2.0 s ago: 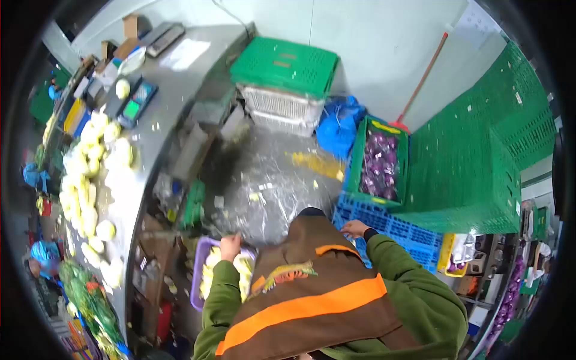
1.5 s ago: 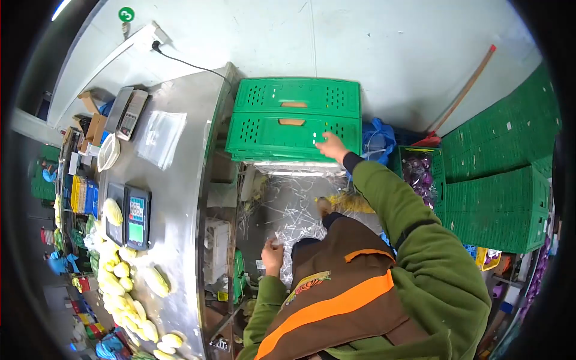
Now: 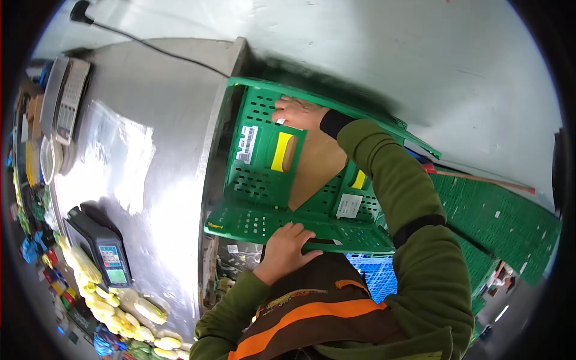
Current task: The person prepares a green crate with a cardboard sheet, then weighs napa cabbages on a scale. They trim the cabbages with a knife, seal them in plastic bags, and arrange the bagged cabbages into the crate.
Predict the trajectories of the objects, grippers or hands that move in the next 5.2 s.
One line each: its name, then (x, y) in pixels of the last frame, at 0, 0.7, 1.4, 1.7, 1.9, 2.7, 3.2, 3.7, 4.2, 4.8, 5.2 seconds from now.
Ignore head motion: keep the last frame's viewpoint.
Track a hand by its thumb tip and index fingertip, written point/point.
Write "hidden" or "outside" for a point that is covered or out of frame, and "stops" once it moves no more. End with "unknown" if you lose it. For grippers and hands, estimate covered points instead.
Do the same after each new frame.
green folding crate: (311, 171) (304, 162) (310, 165) (314, 168) (318, 163) (322, 174) (315, 174) (320, 171) (348, 179) stops
brown cardboard sheet: (315, 166) (315, 166) (315, 166) (315, 166) (315, 166) (315, 166) (315, 166) (315, 166) (315, 166) (315, 166) (337, 165)
white paper label: (281, 120) (289, 118) (288, 123) (333, 181) (335, 157) (362, 201) (360, 214) (363, 216) (371, 216) (361, 229) (357, 226)
white paper label: (349, 206) (349, 206) (349, 206) (349, 206) (349, 206) (349, 206) (349, 206) (349, 206) (349, 206) (366, 216) (356, 222)
left hand: (316, 252)/(311, 239) (315, 244)/(310, 227) (315, 239)/(311, 227) (309, 240)/(310, 225) (301, 214)/(304, 204) (291, 207)/(293, 198) (219, 205)/(217, 205) (217, 163)/(208, 164) (260, 164)/(252, 163) (260, 164)/(250, 162) (316, 158)/(318, 136)
right hand: (285, 125)/(276, 122) (283, 111)/(280, 108) (290, 121)/(288, 116) (323, 170)/(319, 160) (331, 149)/(341, 137) (369, 193)/(370, 189) (356, 205)/(361, 199) (361, 203)/(362, 201) (368, 216)/(377, 214) (362, 210)/(363, 210) (356, 220)/(355, 220)

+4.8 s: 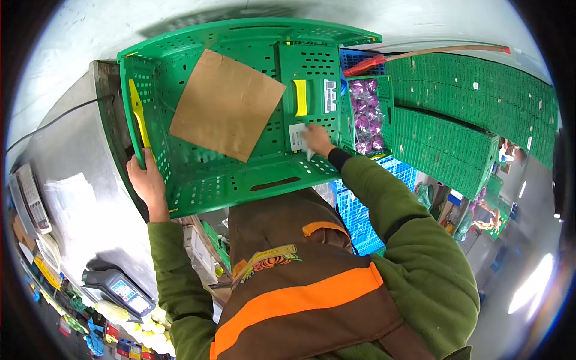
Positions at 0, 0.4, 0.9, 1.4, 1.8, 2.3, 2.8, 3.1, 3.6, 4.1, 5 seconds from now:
green folding crate: (243, 112) (240, 112) (239, 112) (250, 114) (246, 104) (178, 143) stops
brown cardboard sheet: (227, 105) (229, 103) (230, 110) (207, 96) (190, 96) (237, 133) (201, 284) (242, 276) hidden hidden hidden
white paper label: (310, 151) (288, 152) (277, 150) (344, 130) (344, 126) (249, 177) (211, 303) (252, 298) hidden hidden hidden
white paper label: (298, 137) (267, 152) (274, 149) (345, 129) (341, 130) (220, 252) (213, 325) (250, 318) hidden hidden hidden
left hand: (146, 150)/(143, 153) (200, 110)/(186, 91) (206, 127)/(202, 118) (170, 136)/(167, 129) (157, 115)/(152, 117) (211, 196)/(201, 184) (216, 304)/(210, 292) (254, 296)/(251, 290) (232, 293)/(229, 290) (259, 286)/(260, 285) (137, 314)/(147, 312)
right hand: (299, 131)/(303, 130) (282, 147)/(285, 148) (285, 143)/(283, 134) (345, 121)/(343, 116) (351, 123)/(354, 119) (265, 164)/(265, 155) (227, 307)/(212, 301) (252, 301)/(249, 298) (225, 311)/(222, 304) (198, 315)/(193, 307) (178, 315)/(173, 308)

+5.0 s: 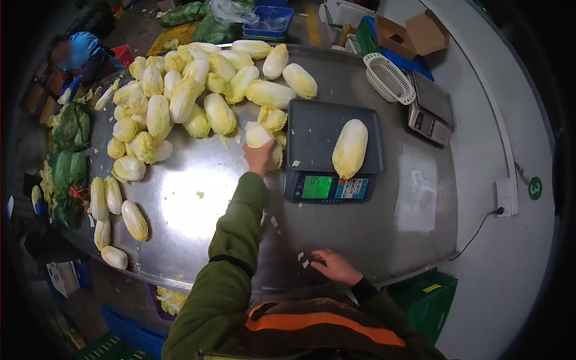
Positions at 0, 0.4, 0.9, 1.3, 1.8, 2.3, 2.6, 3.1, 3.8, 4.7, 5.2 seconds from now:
napa cabbage: (350, 148) (350, 148) (358, 149) (408, 198) (413, 262) (420, 253) (418, 254) (421, 249) (386, 247) (371, 239) (372, 253)
napa cabbage: (263, 144) (228, 187) (304, 148) (341, 147) (334, 146) stops
clear plastic bag with label: hidden hidden hidden hidden (427, 194) (424, 194) (421, 193) (431, 216) (395, 253) (366, 258) (373, 270)
left hand: (272, 138)/(247, 143) (206, 185)/(239, 168) (308, 150)/(302, 136) (352, 159)/(338, 127) (421, 206)/(421, 202) (418, 204)/(417, 201) (415, 201)/(415, 197) (430, 230)/(431, 228) (388, 288)/(386, 261) (330, 278)/(328, 274) (344, 297)/(332, 300)
right hand: (312, 265)/(313, 255) (349, 212)/(357, 198) (359, 146)/(366, 141) (432, 205)/(407, 189) (427, 269)/(412, 263) (434, 261)/(421, 253) (431, 262)/(420, 254) (426, 258)/(428, 245) (387, 256)/(396, 245) (362, 252)/(384, 241) (359, 303)/(369, 292)

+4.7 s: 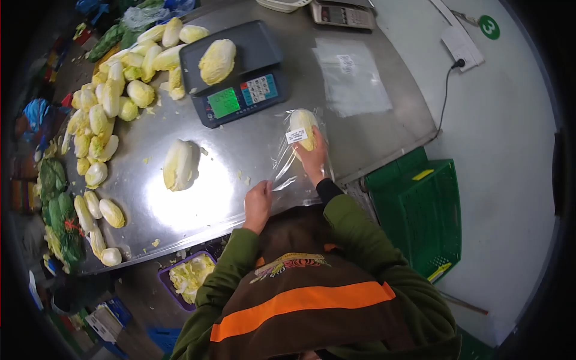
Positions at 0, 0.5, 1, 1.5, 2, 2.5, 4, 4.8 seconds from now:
napa cabbage: (304, 130) (316, 146) (316, 146) (316, 146) (316, 146) (324, 181) (444, 220) (421, 181)
clear plastic bag with label: (301, 148) (315, 160) (317, 167) (318, 167) (325, 166) (328, 181) (452, 217) (421, 181)
left hand: (268, 183)/(267, 181) (294, 201)/(284, 210) (287, 205)/(287, 213) (292, 208)/(294, 213) (290, 200)/(300, 186) (291, 167)/(291, 176) (420, 162)/(414, 161) (274, 185)/(273, 184)
right hand: (293, 144)/(315, 125) (325, 207)/(328, 189) (299, 214)/(301, 210) (310, 229)/(310, 227) (365, 206)/(369, 196) (367, 176)/(364, 184) (447, 216)/(449, 221) (419, 193)/(423, 188)

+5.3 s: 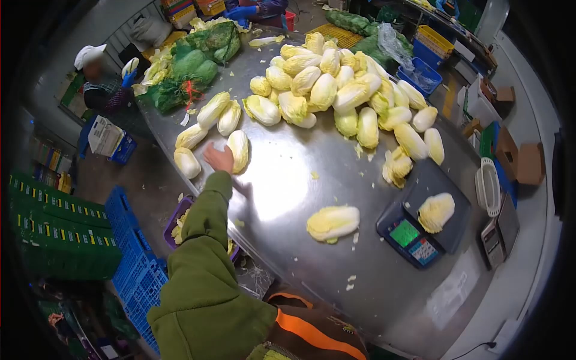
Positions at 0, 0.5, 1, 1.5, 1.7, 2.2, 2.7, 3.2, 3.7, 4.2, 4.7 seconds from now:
napa cabbage: (436, 212) (436, 212) (436, 212) (436, 212) (436, 212) (441, 216) (440, 305) (419, 341) (433, 329) (423, 315) (411, 310)
napa cabbage: (213, 110) (213, 114) (224, 123) (264, 166) (268, 164) (406, 161) (446, 221) (437, 226) stops
napa cabbage: (229, 118) (229, 118) (245, 112) (315, 173) (382, 195) stops
napa cabbage: (238, 151) (238, 151) (238, 151) (275, 199) (309, 207) stops
clear plastic bag with label: (453, 290) (453, 290) (453, 290) (453, 290) (453, 290) (453, 290) (453, 290) (454, 291) (453, 296) (426, 312) (406, 304)
left hand: (225, 146)/(211, 141) (222, 110)/(210, 112) (225, 106)/(229, 110) (270, 143)/(283, 148) (266, 136)/(282, 140) (421, 155)/(417, 139) (438, 262)/(457, 263) (452, 301)/(453, 299) (451, 311)/(452, 311) (419, 350)/(420, 347) (392, 314)/(391, 309)
right hand: (416, 359)/outside (409, 303)/(412, 303) (398, 290)/(399, 288) (376, 248)/(380, 246) (410, 254)/(422, 250) (451, 212)/(448, 214) (450, 319)/(448, 298) (426, 351)/(420, 340) (437, 342)/(436, 333) (418, 325)/(420, 332) (415, 316)/(420, 312)

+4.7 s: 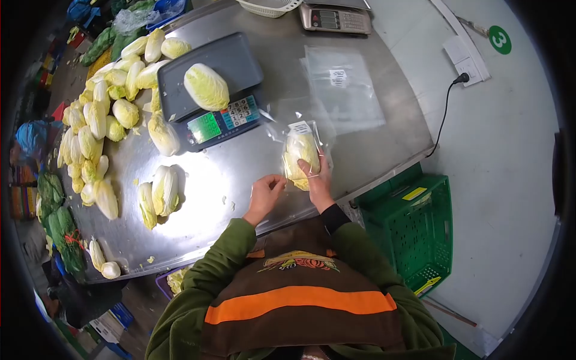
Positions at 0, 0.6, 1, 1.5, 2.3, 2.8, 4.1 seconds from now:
napa cabbage: (301, 157) (243, 158) (248, 163) (248, 163) (248, 163) (248, 163) (274, 202)
clear plastic bag with label: (300, 155) (246, 175) (248, 181) (247, 183) (253, 184) (253, 186) (270, 202)
left hand: (284, 182)/(281, 179) (245, 230)/(244, 227) (226, 233)/(225, 234) (227, 233)/(231, 234) (229, 236)/(235, 236) (232, 230)/(235, 225) (251, 198)/(253, 208)
right hand: (300, 162)/(313, 147) (233, 174)/(249, 149) (268, 221)/(262, 205) (237, 235)/(237, 232) (294, 266)/(297, 263) (293, 213)/(287, 209) (295, 206)/(287, 200)

